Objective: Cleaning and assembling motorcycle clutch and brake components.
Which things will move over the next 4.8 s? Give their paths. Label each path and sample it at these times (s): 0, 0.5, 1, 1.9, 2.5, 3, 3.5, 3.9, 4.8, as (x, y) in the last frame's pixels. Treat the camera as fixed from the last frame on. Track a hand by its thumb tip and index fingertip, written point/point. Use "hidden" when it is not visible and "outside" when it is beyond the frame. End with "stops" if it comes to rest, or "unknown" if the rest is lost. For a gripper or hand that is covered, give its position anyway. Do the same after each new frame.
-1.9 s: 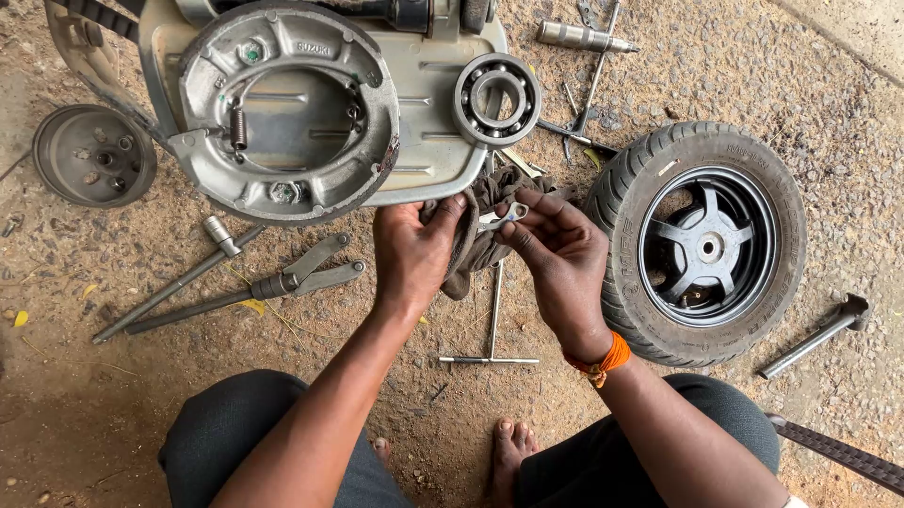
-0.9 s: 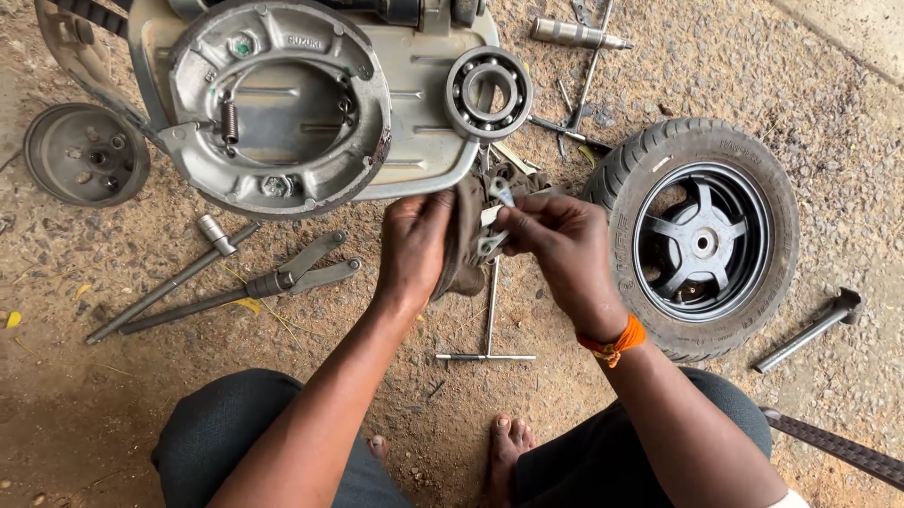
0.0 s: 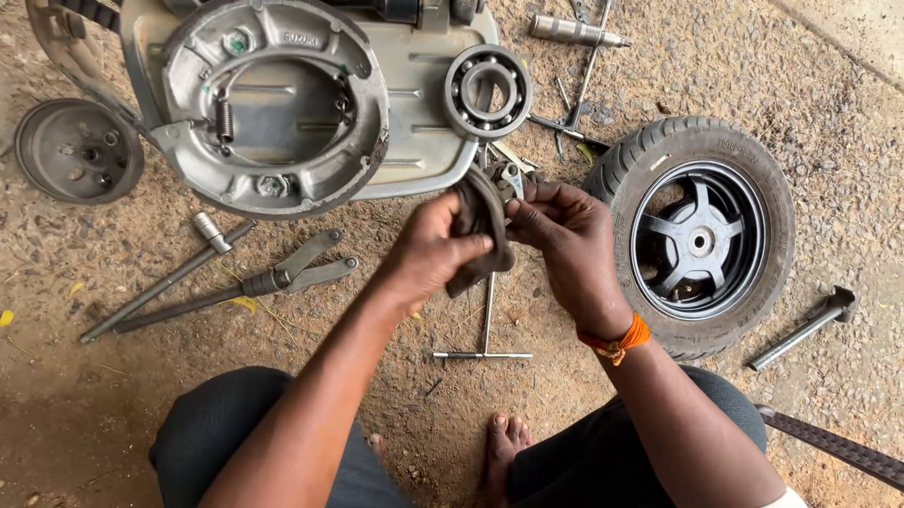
dirty brown rag: (482, 229) (491, 260) (484, 238) (480, 236) (473, 226) (476, 231) (477, 205) (486, 220) (494, 217)
curved metal retainer plate: (511, 186) (562, 183) (545, 216) (542, 214) (542, 214) (548, 219) (555, 225) (552, 215) (539, 197)
left hand: (487, 241)/(490, 220) (491, 202)/(495, 240) (472, 217)/(499, 195) (461, 211)/(486, 212) (451, 177)/(468, 184) (485, 197)/(484, 204) (483, 208)/(475, 194) (496, 213)/(496, 200) (482, 203)/(463, 193)
right hand: (519, 207)/(519, 197) (573, 176)/(576, 161) (503, 235)/(505, 197) (503, 227)/(499, 214) (534, 191)/(520, 190) (516, 230)/(503, 230) (537, 204)/(521, 214) (502, 220)/(505, 209) (503, 213)/(496, 204)

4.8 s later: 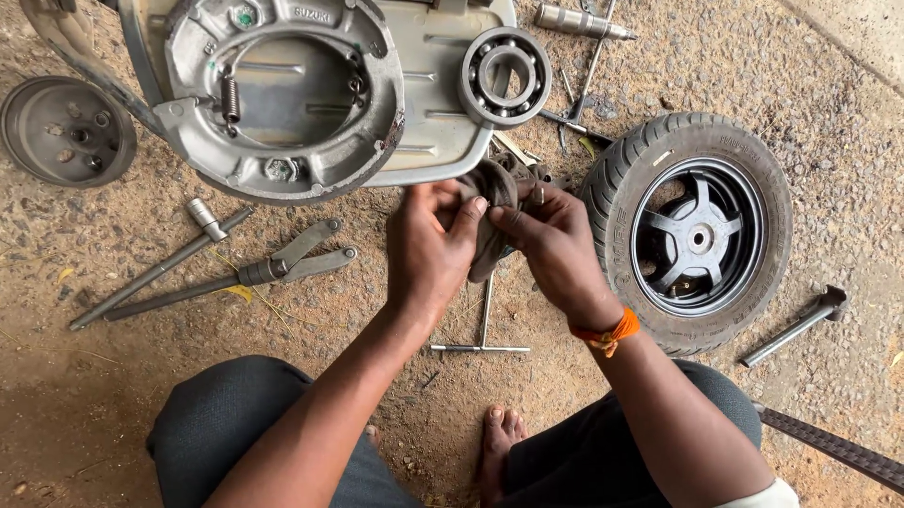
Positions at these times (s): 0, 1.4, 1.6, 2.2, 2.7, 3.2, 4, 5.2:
dirty brown rag: (490, 214) (478, 230) (508, 211) (479, 231) (477, 231) (531, 217) (500, 277) (477, 221)
curved metal retainer plate: (537, 195) hidden hidden hidden hidden hidden (581, 245) (548, 212)
small silver bolt: hidden (479, 174) (484, 180) hidden hidden (476, 181) (518, 220) (452, 168)
left hand: (478, 201)/(460, 190) (470, 182)/(470, 176) (476, 190)/(477, 181) (477, 207)/(483, 211) (481, 202)/(485, 204) (462, 171)/(479, 169) (522, 222)/(527, 213) (467, 221)/(468, 194)
right hand: (499, 211)/(493, 201) (498, 220)/(486, 208) (550, 203)/(528, 174) (486, 223)/(468, 185) (487, 236)/(478, 180) (571, 201)/(555, 190) (531, 231)/(529, 209) (563, 202)/(521, 180)

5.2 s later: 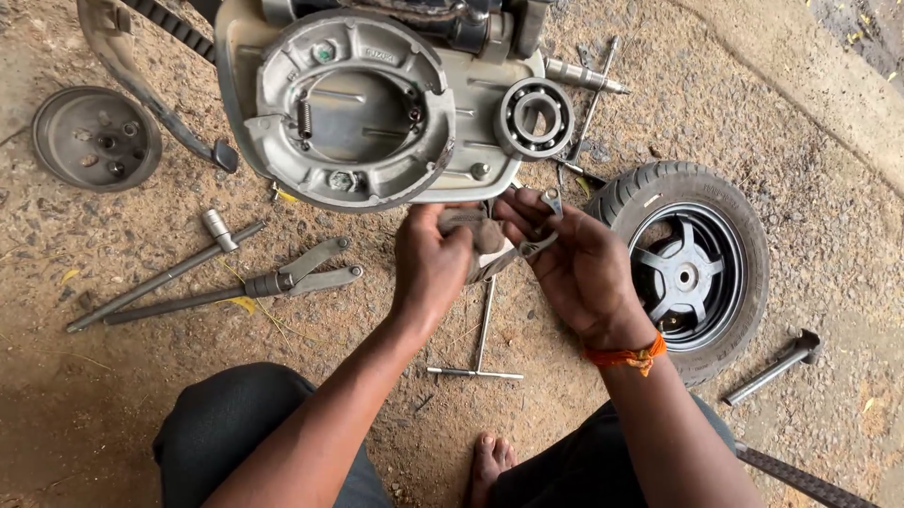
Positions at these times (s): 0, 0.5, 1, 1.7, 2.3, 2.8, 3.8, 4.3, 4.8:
dirty brown rag: (477, 234) (429, 241) (494, 252) (494, 251) (506, 231) (544, 212) (528, 221) (543, 223) (478, 203)
curved metal retainer plate: (545, 226) (531, 220) (521, 234) (558, 234) (538, 222) hidden hidden hidden hidden
small silver bolt: hidden hidden (504, 218) (505, 222) (512, 225) (519, 228) (500, 199) (518, 228) (528, 242)
left hand: (468, 233)/(470, 209) (501, 239)/(523, 218) (506, 224)/(504, 218) (496, 219)/(496, 212) (494, 221)/(499, 207) (515, 229)/(519, 218) (489, 198)/(501, 198) (510, 227)/(520, 230) (523, 235)/(525, 251)
right hand: (559, 216)/(521, 196) (543, 206)/(508, 190) (528, 217)/(518, 206) (501, 229)/(516, 207) (511, 213)/(511, 213) (542, 171)/(533, 178) (554, 214)/(543, 195) (563, 210)/(544, 203) (536, 200)/(536, 194)

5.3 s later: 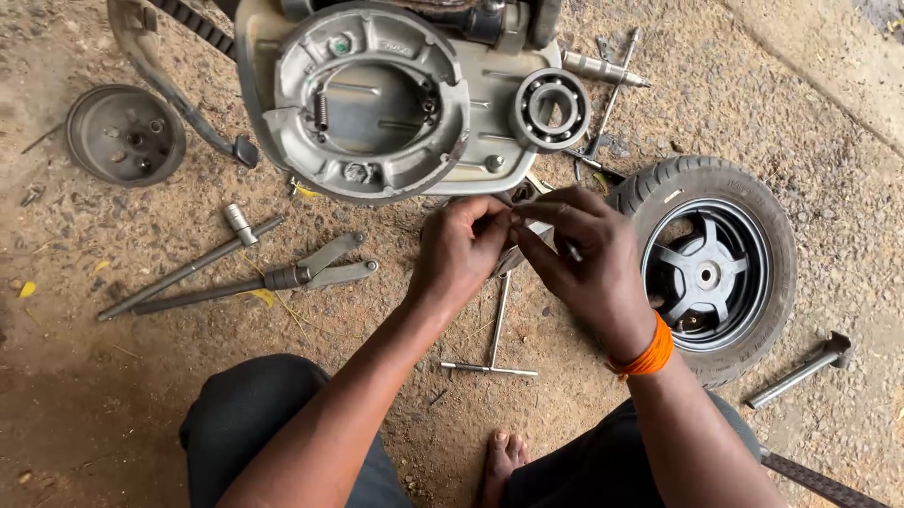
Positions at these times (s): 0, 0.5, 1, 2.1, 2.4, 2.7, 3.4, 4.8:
dirty brown rag: (497, 247) (509, 244) (459, 237) (511, 238) (498, 242) (487, 242) stops
curved metal retainer plate: hidden hidden hidden (531, 234) (528, 220) (525, 206) (498, 250) (496, 218)
small silver bolt: (517, 216) (506, 201) (485, 174) (454, 134) stops
left hand: (509, 219)/(512, 224) (504, 202)/(515, 229) (505, 226)/(508, 251) (520, 215)/(524, 203) (508, 218)/(505, 221) (479, 199)/(479, 201) (507, 206)/(504, 214) (507, 215)/(506, 206)
right hand: (521, 234)/(520, 208) (566, 220)/(567, 203) (512, 165)/(527, 109) (536, 224)/(522, 217) (513, 231)/(507, 229) (523, 221)/(515, 229) (508, 242)/(502, 249) (517, 237)/(510, 246)

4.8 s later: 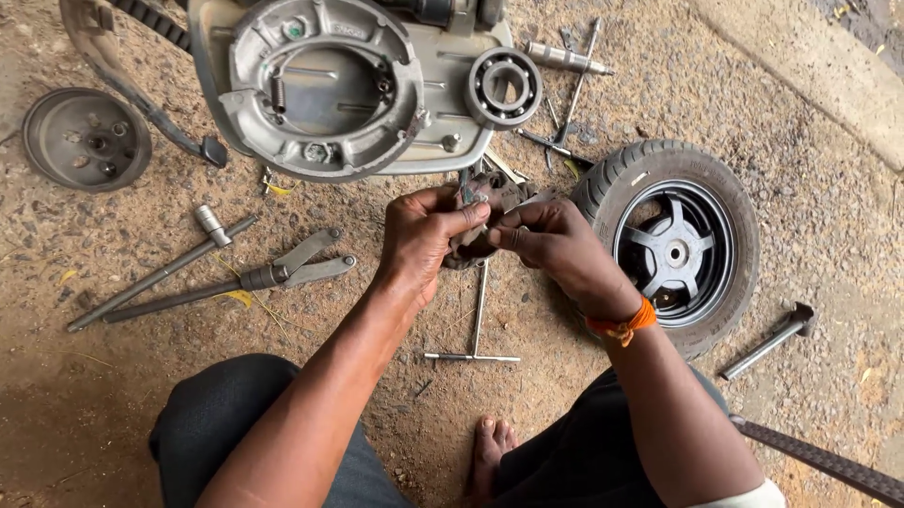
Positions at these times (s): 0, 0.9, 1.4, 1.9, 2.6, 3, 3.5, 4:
dirty brown rag: (466, 240) (472, 235) (479, 228) (481, 229) (430, 225) (473, 236) (471, 249) (472, 250)
curved metal retainer plate: (473, 214) (497, 202) (494, 216) (511, 195) (507, 219) (612, 186) (503, 159) (509, 144)
left hand: (484, 210)/(482, 201) (454, 173)/(463, 229) (485, 201)/(488, 201) (490, 219)/(496, 207) (374, 173)/(386, 167) (489, 197)/(490, 193) (482, 213)/(480, 200) (483, 214)/(484, 205)
right hand: (496, 232)/(489, 241) (507, 235)/(503, 235) (501, 223)/(493, 221) (540, 190)/(527, 191) (497, 261)/(496, 281) (607, 242)/(612, 231) (518, 215)/(534, 190) (548, 192)/(580, 149)

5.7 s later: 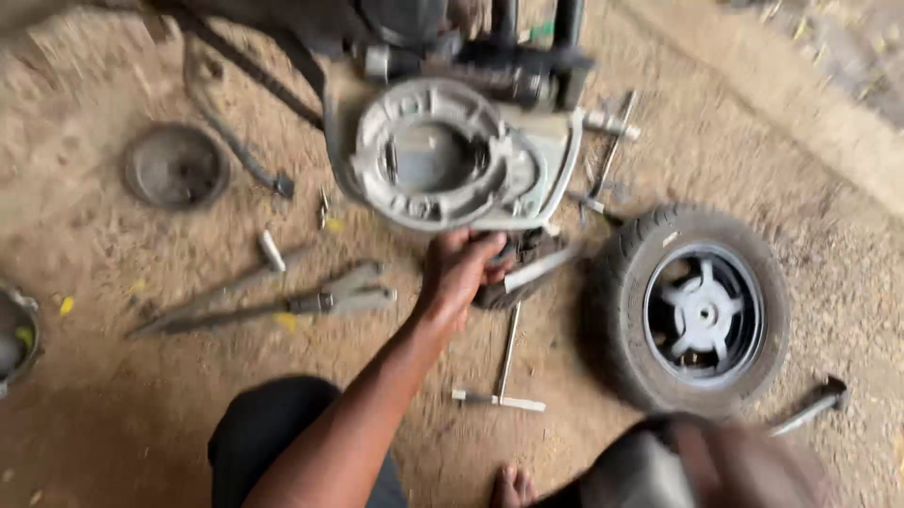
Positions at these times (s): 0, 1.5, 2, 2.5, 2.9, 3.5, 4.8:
dirty brown rag: (497, 265) (433, 281) (325, 275) (373, 334) (375, 355) (331, 351) (400, 390)
large steel ball bearing: (650, 477) (490, 110) (490, 110) hidden hidden hidden hidden
round clutch drum with holes: (177, 167) (177, 167) (177, 167) (177, 167) (134, 206) (242, 322) (338, 362)
left hand: (499, 236)/(503, 233) (383, 222)/(362, 220) (309, 341)/(279, 316) (162, 195)/(166, 221) (189, 234)/(185, 234) (278, 346)/(259, 353) (347, 393)/(338, 404)
right hand: (634, 504)/(860, 496) (424, 248)/(404, 227) (321, 248)/(311, 237) (386, 318)/(369, 302) (366, 317)/(361, 307) (305, 338)/(301, 323) (394, 335)/(385, 326)

